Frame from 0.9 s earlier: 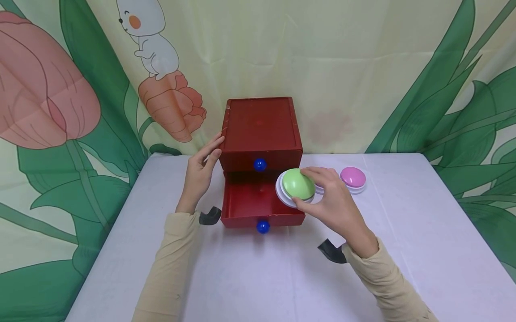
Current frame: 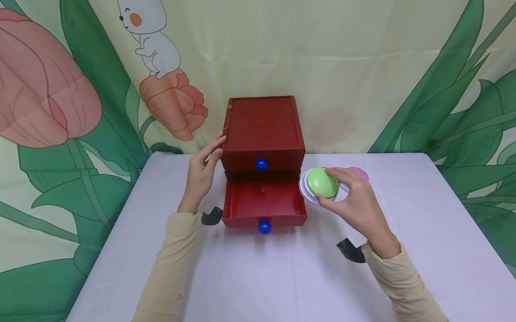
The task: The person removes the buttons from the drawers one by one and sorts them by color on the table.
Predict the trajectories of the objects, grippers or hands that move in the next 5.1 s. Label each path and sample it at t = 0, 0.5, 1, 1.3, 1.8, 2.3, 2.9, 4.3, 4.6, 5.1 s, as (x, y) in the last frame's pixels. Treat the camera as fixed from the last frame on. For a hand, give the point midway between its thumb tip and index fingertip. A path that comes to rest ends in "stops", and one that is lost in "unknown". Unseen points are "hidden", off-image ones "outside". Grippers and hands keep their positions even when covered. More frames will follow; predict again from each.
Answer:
green button with white base: (320, 185) (327, 187) (330, 193) (332, 196) (333, 201) (333, 205) (332, 206) stops
right hand: (325, 185) (332, 188) (336, 192) (336, 195) (338, 199) (336, 204) (336, 205) (326, 197) (319, 201) (301, 210)

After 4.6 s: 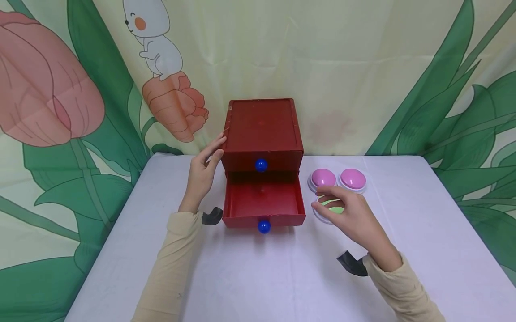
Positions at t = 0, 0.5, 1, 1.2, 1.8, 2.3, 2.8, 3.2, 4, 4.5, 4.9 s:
right hand: (317, 201) (299, 209) (287, 219) (284, 223) (275, 232) (270, 235) (266, 235) (266, 234) (265, 232) (265, 228) (265, 226)

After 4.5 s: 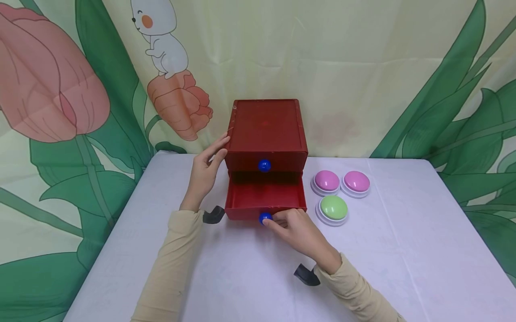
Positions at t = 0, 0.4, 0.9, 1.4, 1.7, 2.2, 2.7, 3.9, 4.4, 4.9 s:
red drawer with blue knob: (265, 199) (266, 199) (265, 197) (265, 196) (265, 194) (265, 192) (265, 189) (265, 183) stops
right hand: (268, 228) (268, 227) (268, 224) (267, 221) (266, 218) (266, 213) (265, 208) (266, 193) (266, 191) (266, 189)

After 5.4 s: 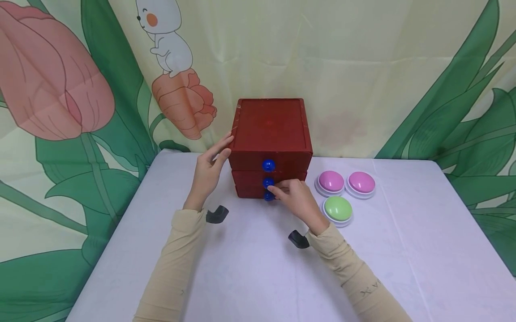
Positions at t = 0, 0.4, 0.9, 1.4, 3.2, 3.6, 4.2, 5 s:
red drawer with blue knob: (268, 192) (268, 192) (268, 192) (269, 192) (268, 196) (268, 197) (267, 202) (267, 206)
right hand: (272, 192) (275, 197) (271, 202) (271, 204) (270, 209) (269, 211) (270, 219) (269, 224)

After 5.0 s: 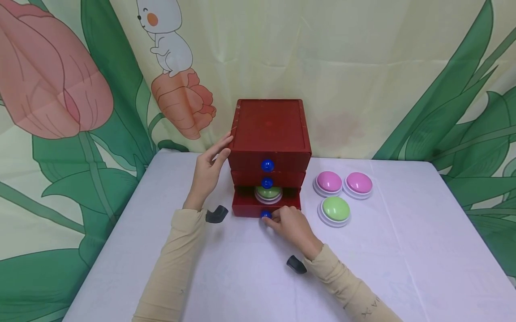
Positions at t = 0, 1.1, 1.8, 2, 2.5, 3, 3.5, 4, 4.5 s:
red drawer with blue knob: (266, 206) (266, 210) (266, 214) stops
right hand: (268, 224) (269, 231) (268, 238) (268, 239) (269, 240) (270, 242) (270, 239) (272, 235) (275, 223)

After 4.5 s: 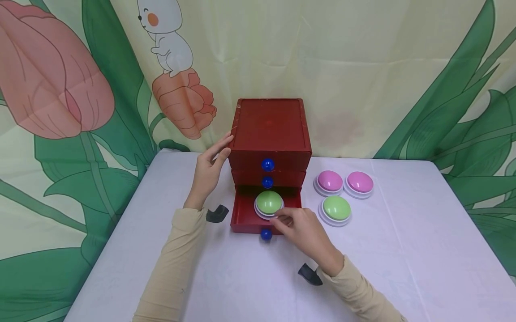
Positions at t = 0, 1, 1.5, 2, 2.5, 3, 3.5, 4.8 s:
green button with white base: (269, 204) (269, 204) (269, 204) (269, 203) (268, 203) (269, 205) (274, 206) (302, 203)
right hand: (275, 222) (272, 208) (269, 205) (268, 204) (268, 204) (269, 206) (274, 207) (305, 204)

